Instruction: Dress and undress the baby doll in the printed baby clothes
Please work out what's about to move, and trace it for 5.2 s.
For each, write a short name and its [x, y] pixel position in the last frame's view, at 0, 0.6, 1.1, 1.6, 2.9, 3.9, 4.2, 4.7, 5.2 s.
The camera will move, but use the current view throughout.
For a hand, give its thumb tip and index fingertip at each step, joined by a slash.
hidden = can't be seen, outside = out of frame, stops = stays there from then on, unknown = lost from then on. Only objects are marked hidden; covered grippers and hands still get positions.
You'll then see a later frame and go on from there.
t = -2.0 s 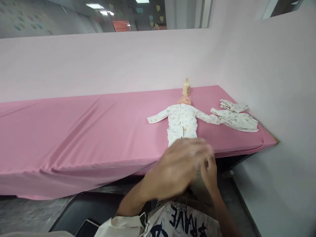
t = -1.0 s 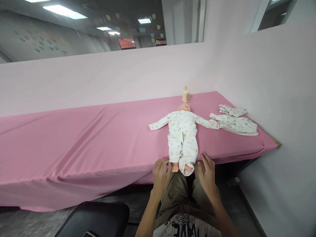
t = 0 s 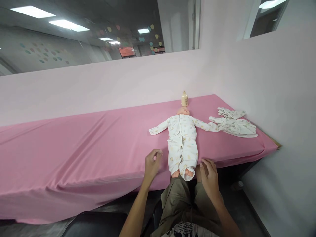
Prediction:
left hand: [161, 152]/[163, 156] [174, 118]/[178, 117] [175, 122]/[178, 121] [179, 117]/[180, 114] [181, 116]/[182, 117] [177, 114]/[178, 116] [173, 120]/[176, 119] [176, 121]/[178, 120] [179, 121]/[180, 120]
right hand: [203, 165]/[201, 159] [178, 116]/[179, 114] unknown

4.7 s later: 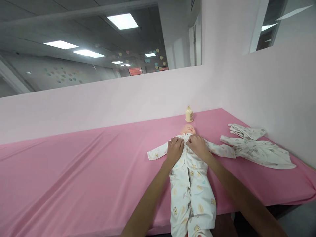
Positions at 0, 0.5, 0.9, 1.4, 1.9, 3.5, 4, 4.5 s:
printed baby shirt: [188, 155] [188, 156] [189, 157] [187, 155] [188, 156] [193, 148] [189, 147] [188, 148]
left hand: [182, 143]/[184, 141] [185, 143]/[187, 142] [183, 142]/[186, 143] [179, 141]/[181, 144] [180, 143]/[182, 142] [152, 147]/[153, 148] [164, 142]/[166, 145] [155, 149]/[156, 150]
right hand: [190, 141]/[189, 144] [189, 141]/[190, 145] [189, 140]/[190, 145] [186, 147]/[187, 148] [191, 149]/[190, 150] [231, 143]/[234, 146] [174, 147]/[173, 142] [177, 145]/[173, 139]

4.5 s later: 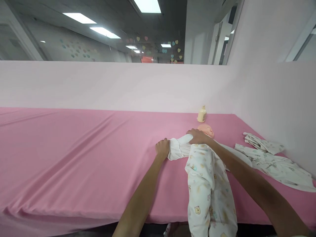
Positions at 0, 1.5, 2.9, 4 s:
printed baby shirt: [200, 147] [210, 151] [231, 154] [239, 158]
baby doll: [205, 161] [206, 162] [214, 165] [213, 162]
left hand: [166, 142]/[167, 144] [168, 145]/[167, 144] [214, 148]/[216, 145] [233, 159]/[232, 154]
right hand: [191, 143]/[187, 136] [172, 145]/[170, 143] [283, 152]/[275, 151] [248, 160]/[248, 162]

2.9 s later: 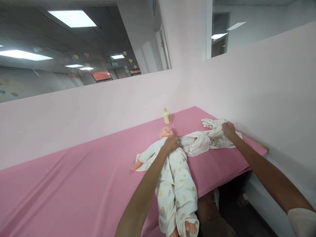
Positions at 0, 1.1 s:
left hand: [178, 145]/[180, 141] [194, 147]/[193, 143]
right hand: [223, 126]/[220, 127] [205, 142]/[206, 144]

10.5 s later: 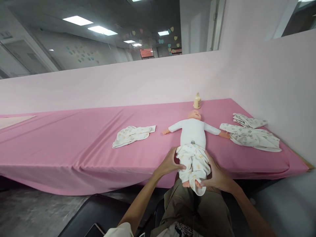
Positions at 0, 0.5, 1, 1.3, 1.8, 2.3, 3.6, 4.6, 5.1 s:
printed baby pants: [193, 166] [194, 170] [193, 171] [194, 169] [194, 165] [192, 163] [193, 180] [187, 146] [206, 128]
left hand: [187, 169]/[181, 149] [189, 170]/[181, 164] [191, 199]/[182, 160] [192, 188]/[183, 159] [185, 179]/[181, 156] [188, 176]/[183, 158] [188, 178]/[184, 174] [177, 105]/[182, 108] [198, 76]/[198, 72]
right hand: [202, 185]/[206, 152] [201, 187]/[205, 154] [199, 188]/[205, 158] [200, 188]/[206, 156] [202, 179]/[207, 153] [198, 176]/[204, 155] [201, 183]/[198, 167] [228, 114]/[216, 115] [230, 79]/[234, 74]

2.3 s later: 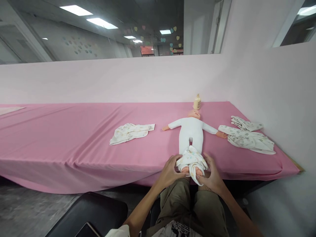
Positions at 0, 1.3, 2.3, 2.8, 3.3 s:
printed baby pants: [192, 162] [193, 178] [193, 144] [212, 127] [217, 145]
left hand: [188, 175]/[182, 156] [188, 177]/[184, 172] [187, 103]/[190, 106] [209, 76]/[208, 72] [231, 80]/[231, 67]
right hand: [198, 175]/[203, 154] [200, 181]/[197, 166] [236, 114]/[222, 114] [239, 81]/[243, 77] [228, 101]/[230, 81]

